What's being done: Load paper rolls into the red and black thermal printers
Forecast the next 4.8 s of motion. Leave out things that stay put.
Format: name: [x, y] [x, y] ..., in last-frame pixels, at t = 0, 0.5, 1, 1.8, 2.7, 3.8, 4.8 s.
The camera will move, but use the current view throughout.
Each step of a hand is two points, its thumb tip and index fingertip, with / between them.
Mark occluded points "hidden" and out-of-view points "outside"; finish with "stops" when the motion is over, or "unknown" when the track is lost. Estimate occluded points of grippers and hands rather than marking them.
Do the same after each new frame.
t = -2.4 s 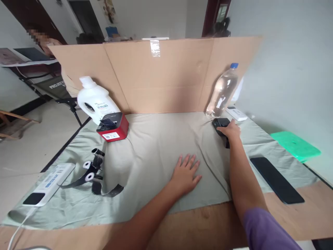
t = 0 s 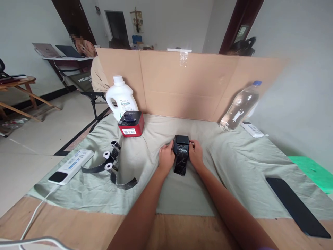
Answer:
black paper roll with white ends: hidden hidden [184, 140] [150, 133] [153, 141] [130, 139] [134, 139]
left hand: [169, 150]/[172, 141] [170, 151]/[173, 141] [171, 150]/[173, 140] [152, 139]/[155, 135] [146, 141]/[154, 139] unknown
right hand: [192, 143]/[188, 141] [188, 138]/[185, 135] [186, 140]/[185, 136] [147, 129]/[150, 133] [152, 139]/[156, 141] [133, 142]/[132, 135] [107, 156]/[103, 156]

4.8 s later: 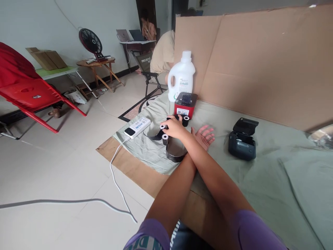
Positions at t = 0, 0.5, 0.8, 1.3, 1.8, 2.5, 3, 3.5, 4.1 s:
black paper roll with white ends: [163, 129] [178, 116] [217, 127] [258, 132] [245, 137] [247, 137] [248, 139] hidden hidden
left hand: [192, 126]/[207, 126] [198, 125]/[208, 127] [197, 126]/[210, 129] [226, 136]/[226, 140] [253, 168]/[234, 144] [251, 166]/[233, 144] [251, 167]/[245, 153] [251, 168]/[247, 165] [249, 165]/[248, 160]
right hand: [164, 129]/[160, 127] [177, 108]/[172, 108] [220, 122]/[210, 119] [252, 133]/[242, 121] [246, 136]/[236, 132] [246, 137]/[239, 133] [254, 127]/[253, 121] [252, 133]/[252, 128] [241, 140]/[244, 133]

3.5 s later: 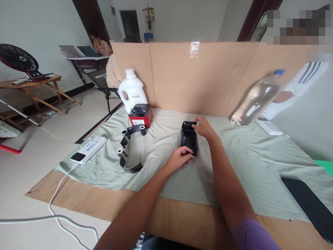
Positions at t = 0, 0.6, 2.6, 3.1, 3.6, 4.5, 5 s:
black thermal printer: [189, 138] [188, 141] [255, 137] stops
red thermal printer: [140, 115] [140, 115] [140, 115] [142, 114] [153, 108] [194, 136] [194, 137]
left hand: [193, 155]/[192, 153] [191, 153]/[192, 150] [164, 98]/[164, 98] [133, 113]/[135, 115] [144, 107]/[147, 109] [184, 141]/[181, 132] [184, 141]/[181, 132]
right hand: [193, 127]/[193, 123] [190, 134]/[192, 128] [218, 125]/[214, 123] [146, 121]/[150, 111] [153, 116]/[162, 102] [192, 146]/[205, 130] [194, 146]/[205, 132]

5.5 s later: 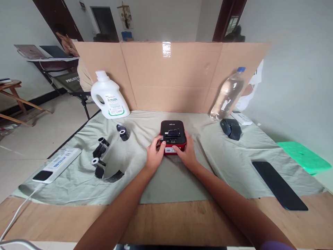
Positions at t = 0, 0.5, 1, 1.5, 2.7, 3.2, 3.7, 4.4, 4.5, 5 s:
red thermal printer: [173, 136] [173, 137] [173, 138] [171, 138] [165, 142] [160, 136] [154, 137] [168, 132] [168, 140] [171, 139]
thin black paper roll: [104, 142] [104, 142] [104, 142] [104, 142] [104, 142] [104, 142] [101, 144] [128, 126] [145, 125] [169, 132]
black paper roll with white ends: hidden hidden hidden hidden [157, 120] [117, 142] stops
left hand: [163, 142]/[163, 137] [161, 137]/[159, 143] [160, 139]/[162, 143] [160, 139]/[162, 143] [161, 140]/[164, 136] [161, 139]/[163, 135] [160, 140]/[161, 133] [162, 140]/[163, 135] [160, 140]/[163, 136] [163, 142]/[161, 133]
right hand: [174, 145]/[183, 130] [174, 145]/[183, 131] [175, 145]/[184, 130] [183, 119]/[181, 111] [156, 123]/[152, 117] [117, 143]/[114, 142] [94, 141]/[101, 139] [132, 128]/[132, 123] [151, 123]/[148, 120] [174, 130]/[170, 130]

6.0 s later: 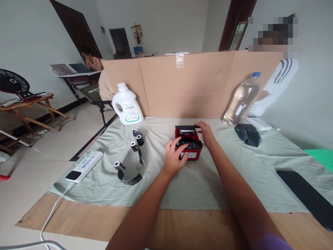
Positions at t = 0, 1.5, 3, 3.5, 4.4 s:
left hand: [186, 152]/[188, 145] [184, 149]/[180, 140] [182, 150]/[180, 143] [182, 151]/[179, 141] [184, 142]/[183, 137]
right hand: [197, 124]/[195, 125] [198, 137]/[200, 127] [198, 138]/[196, 129] [199, 136]/[196, 130] [197, 155]/[197, 141]

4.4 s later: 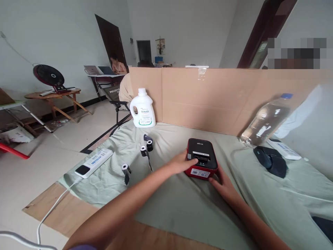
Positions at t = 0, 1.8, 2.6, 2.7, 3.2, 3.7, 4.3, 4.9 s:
red thermal printer: [201, 159] [147, 129] stops
black paper roll with white ends: [150, 145] [150, 145] [163, 153] [165, 154] [165, 154] [164, 154] [168, 153] [166, 153]
left hand: [197, 158]/[195, 151] [140, 126]/[135, 121] [186, 178]/[189, 171] [205, 194]/[210, 188] [212, 206]/[216, 195] [214, 210]/[218, 198] [196, 186]/[199, 179] [165, 158]/[165, 149]
right hand: [209, 174]/[210, 158] [150, 138]/[151, 135] unknown

